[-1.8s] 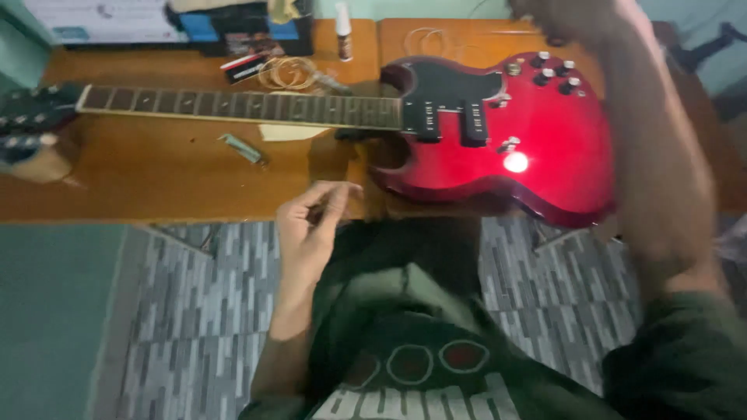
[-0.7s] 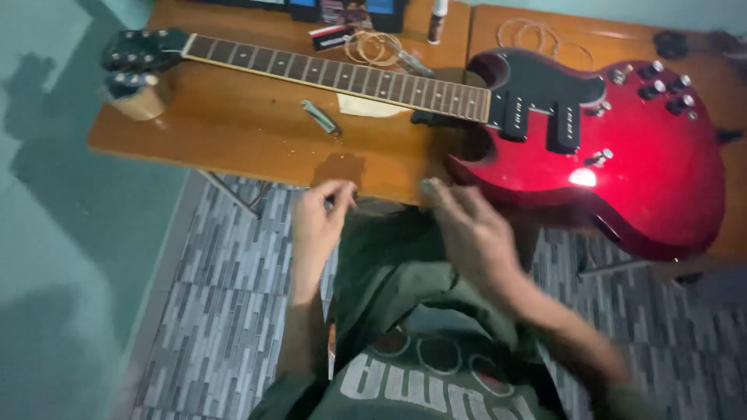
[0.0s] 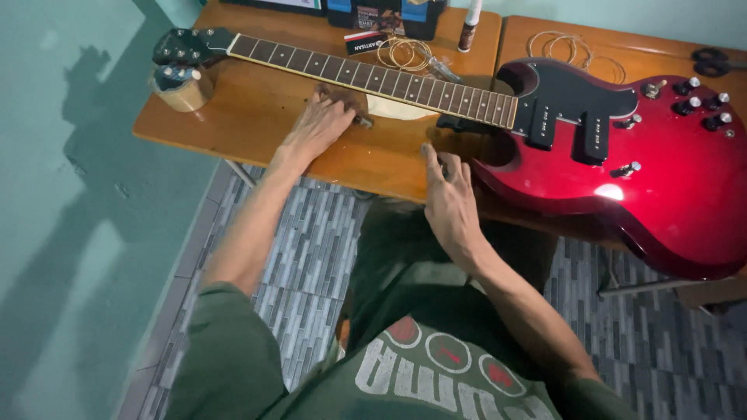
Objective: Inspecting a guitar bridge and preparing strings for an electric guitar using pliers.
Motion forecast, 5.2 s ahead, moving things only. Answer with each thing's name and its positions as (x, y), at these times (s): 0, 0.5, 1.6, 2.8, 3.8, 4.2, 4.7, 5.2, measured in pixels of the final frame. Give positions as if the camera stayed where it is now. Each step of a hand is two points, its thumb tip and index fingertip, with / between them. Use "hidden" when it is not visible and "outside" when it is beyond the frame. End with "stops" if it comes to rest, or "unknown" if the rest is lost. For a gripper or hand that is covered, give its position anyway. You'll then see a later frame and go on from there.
chrome guitar bridge: (354, 115) (305, 221) (437, 254) (545, 130) (539, 112) (519, 106) (506, 95) hidden
metal pliers: (430, 154) (423, 137) (409, 134) (432, 141) stops
thin guitar string: hidden (343, 243) hidden hidden (337, 142) (420, 253) (426, 248) (463, 224)
left hand: (336, 127)/(350, 116) (303, 212)/(312, 215) (394, 258)/(446, 232) (493, 121)/(524, 84) (474, 144)/(502, 115) (467, 116)/(491, 92) (448, 111)/(459, 88) (112, 24)/outside
right hand: (435, 193)/(427, 148) (428, 169)/(410, 140) (411, 151)/(396, 130) (502, 156)/(503, 142) (493, 136)/(488, 141) (486, 132)/(479, 134) (461, 116)/(462, 126) (591, 256)/(575, 257)

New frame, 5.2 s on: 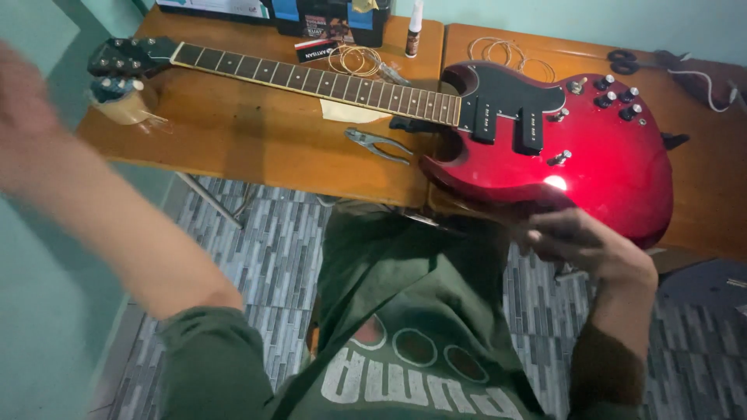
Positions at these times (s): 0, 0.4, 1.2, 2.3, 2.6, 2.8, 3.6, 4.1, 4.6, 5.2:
chrome guitar bridge: hidden hidden (443, 140) (431, 130) (445, 140) (441, 127) (203, 23) (393, 137) (431, 157) (436, 161)
thin guitar string: (414, 218) (78, 156) hidden (419, 159) (423, 161) (425, 159) hidden hidden hidden hidden
left hand: (34, 33)/outside (62, 131)/(12, 56) (418, 146)/(428, 121) (403, 144)/(418, 115) (418, 153)/(431, 121) (404, 143)/(419, 126) (164, 63)/(173, 47) (357, 133)/(368, 130) (403, 151)/(418, 148) (408, 151)/(424, 147)
right hand: (534, 241)/(521, 243) (531, 318)/(530, 305) (412, 180)/(406, 150) (436, 175)/(420, 170) (425, 170)/(414, 165) (426, 184)/(409, 183) (579, 257)/(566, 245) (547, 223)/(545, 175) (447, 61)/(450, 66) (465, 49)/(463, 4)

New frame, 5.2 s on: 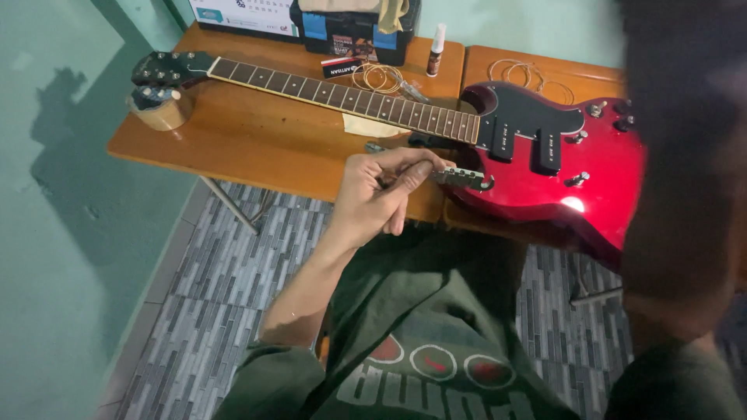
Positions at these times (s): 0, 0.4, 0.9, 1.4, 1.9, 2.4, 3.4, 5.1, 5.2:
chrome guitar bridge: (455, 176) (459, 176) (454, 174) (452, 175) (460, 181) (470, 180) (454, 174) (317, 115) (320, 118)
left hand: (428, 166)/(444, 162) (428, 169)/(443, 165) (424, 167)/(437, 159) (430, 171)/(443, 164) (438, 176)/(451, 170) (435, 172)/(447, 166) (436, 176)/(447, 159) (331, 127)/(333, 123) (332, 128)/(330, 117)
right hand: (488, 71)/(488, 30) (440, 110)/(442, 113) (426, 145)/(433, 135) (433, 148)/(435, 141) (438, 157)/(445, 142) (468, 123)/(469, 107) (451, 130)/(453, 152) (636, 126)/(622, 130) (578, 132)/(589, 164)

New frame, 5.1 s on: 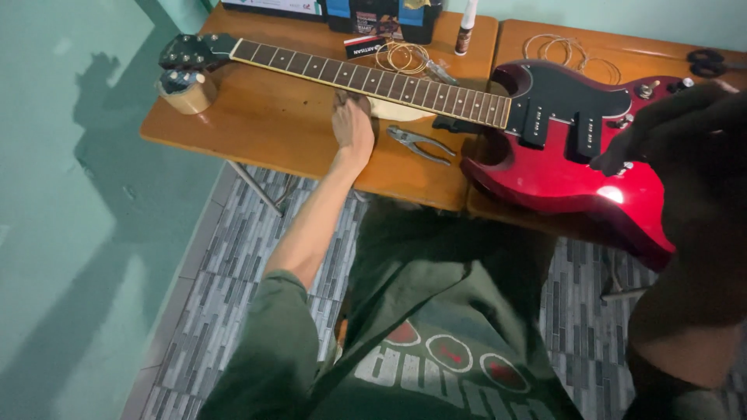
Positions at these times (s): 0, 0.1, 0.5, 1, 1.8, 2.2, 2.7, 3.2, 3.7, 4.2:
metal pliers: (417, 142) (417, 142) (417, 142) (417, 142) (417, 142) (417, 142) (417, 142) (417, 142) (413, 127) (472, 210)
thin guitar string: hidden hidden hidden hidden hidden hidden (502, 215) (441, 187) (378, 168) (416, 164)
left hand: (355, 111)/(356, 107) (355, 113)/(354, 101) (372, 136)/(374, 119) (536, 199)/(548, 199) (279, 251)/(284, 211) (488, 226)/(528, 177) (488, 216)/(497, 206) (421, 177)/(436, 181) (371, 164)/(389, 159) (411, 174)/(406, 168)
right hand: (697, 113)/(679, 117) (625, 120)/(635, 156) (556, 162)/(560, 163) (472, 235)/(482, 234) outside (504, 210)/(514, 232) (517, 219)/(512, 222) (448, 198)/(444, 201) (420, 156)/(420, 140) (458, 250)/(441, 240)

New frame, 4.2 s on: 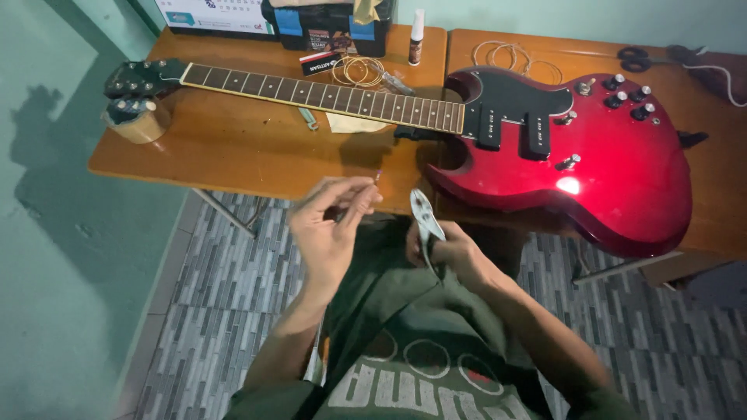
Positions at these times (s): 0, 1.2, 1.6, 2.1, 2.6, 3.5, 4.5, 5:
metal pliers: (427, 226) (453, 238) (451, 238) (454, 234) (462, 241) (468, 240) stops
thin guitar string: (376, 181) (429, 214) (431, 217) (437, 216) (456, 227) (461, 236) (451, 218) (455, 216)
left hand: (372, 191)/(367, 185) (429, 224)/(403, 167) (429, 229)/(403, 171) (439, 228)/(419, 177) (473, 244)/(452, 230) (471, 246)/(452, 238) (446, 223)/(446, 222) (440, 211)/(445, 214)
right hand: (427, 260)/(410, 251) (464, 272)/(450, 276) (461, 269)/(462, 274) (454, 253)/(463, 266) (454, 251)/(468, 271) (479, 248)/(470, 270) (455, 253)/(455, 260) (464, 262)/(459, 276)

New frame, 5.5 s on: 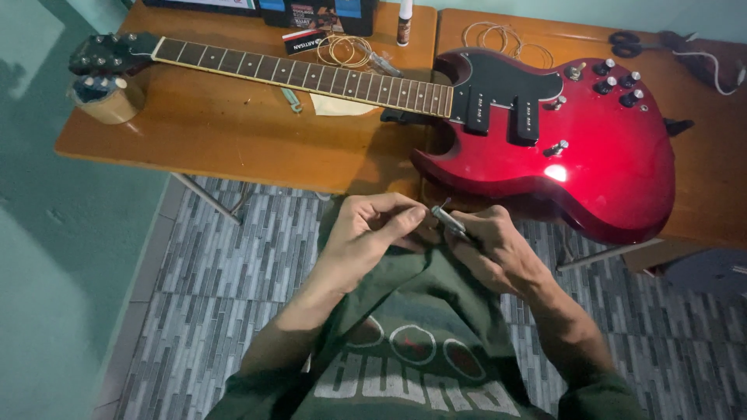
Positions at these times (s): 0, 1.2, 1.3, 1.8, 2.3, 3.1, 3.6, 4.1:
metal pliers: (452, 224) (452, 224) (450, 226) (450, 222) (445, 220) (454, 227) (449, 236) (452, 242)
thin guitar string: (437, 208) (429, 219) (429, 221) (427, 206) (427, 218) (438, 227) (434, 237) (438, 243)
left hand: (425, 209)/(433, 218) (427, 230)/(429, 220) (426, 231)/(429, 222) (425, 223)/(420, 210) (422, 227)/(423, 221) (427, 231)/(436, 234) (428, 239)/(438, 250) (432, 249)/(441, 260)
right hand: (453, 244)/(454, 255) (459, 239)/(452, 242) (462, 239)/(443, 234) (456, 243)/(433, 235) (452, 235)/(452, 230) (451, 229)/(451, 239) (446, 235)/(436, 238) (451, 243)/(438, 238)

